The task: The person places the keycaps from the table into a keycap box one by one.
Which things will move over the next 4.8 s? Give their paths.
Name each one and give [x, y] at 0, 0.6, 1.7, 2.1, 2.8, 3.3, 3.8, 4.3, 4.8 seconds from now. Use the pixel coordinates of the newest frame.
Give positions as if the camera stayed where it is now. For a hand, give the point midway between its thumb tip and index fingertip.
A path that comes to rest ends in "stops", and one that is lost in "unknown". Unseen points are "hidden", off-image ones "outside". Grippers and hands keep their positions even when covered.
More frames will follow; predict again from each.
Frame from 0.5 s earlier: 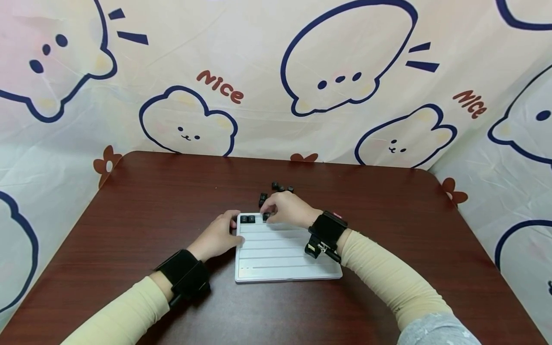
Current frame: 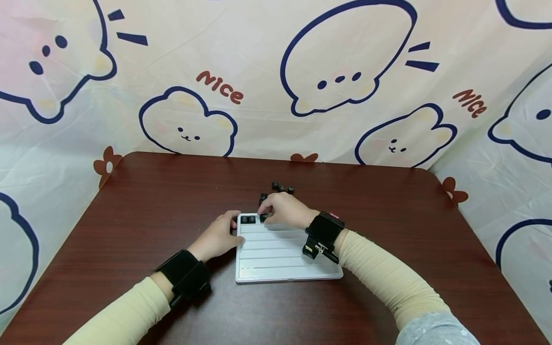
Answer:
right hand: [271, 221] [268, 221] [268, 221] [267, 221] [268, 220] [268, 220] [270, 215] [287, 197] [300, 190]

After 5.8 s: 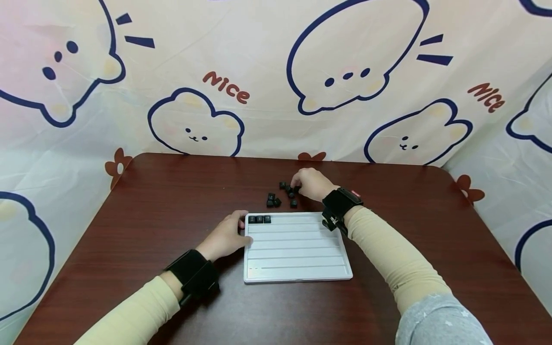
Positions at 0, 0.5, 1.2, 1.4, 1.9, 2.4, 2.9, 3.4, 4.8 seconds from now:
black keycap: [297, 190] [298, 189] [301, 189] [303, 190] [307, 192] [307, 190] [309, 191] [310, 194] [310, 205]
right hand: [306, 189] [307, 188] [308, 191] [311, 191] [319, 194] [314, 189] [316, 193] [318, 195] [318, 207]

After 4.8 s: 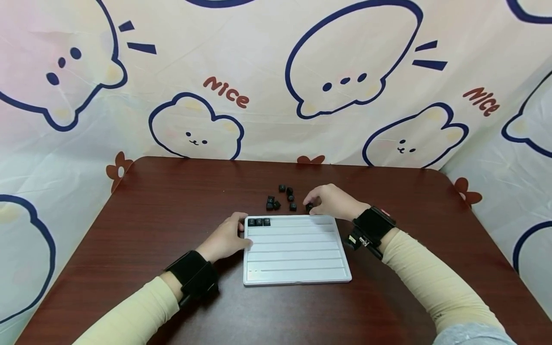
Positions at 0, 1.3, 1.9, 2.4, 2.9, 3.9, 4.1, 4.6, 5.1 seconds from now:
black keycap: [309, 207] [296, 217] [290, 218] [286, 220] [279, 221] stops
right hand: [316, 210] [304, 219] [298, 222] [294, 224] [287, 224] stops

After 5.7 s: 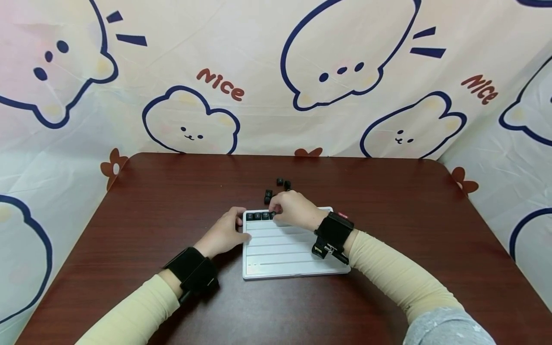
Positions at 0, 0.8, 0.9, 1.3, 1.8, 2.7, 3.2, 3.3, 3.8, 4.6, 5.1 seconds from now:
right hand: [282, 217] [287, 212] [290, 209] [303, 199] [303, 199] [302, 200] [302, 202] [302, 201] [301, 204] [299, 209] [296, 213]

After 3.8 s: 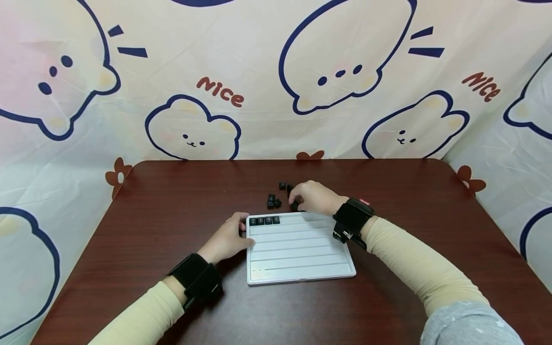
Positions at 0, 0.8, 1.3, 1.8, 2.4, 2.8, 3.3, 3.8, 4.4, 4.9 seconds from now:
black keycap: [295, 206] [293, 210] [290, 213] [288, 217] stops
right hand: [303, 207] [301, 212] [298, 216] [296, 220] stops

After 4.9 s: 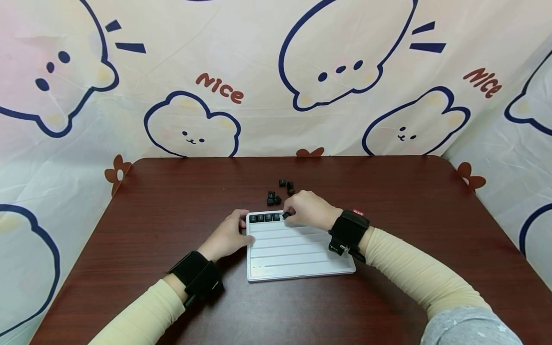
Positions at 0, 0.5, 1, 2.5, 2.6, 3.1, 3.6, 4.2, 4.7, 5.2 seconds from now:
right hand: [294, 220] [294, 220] [291, 220] [293, 218] [293, 218] [293, 218] [294, 218] [295, 218] [299, 214] [306, 201]

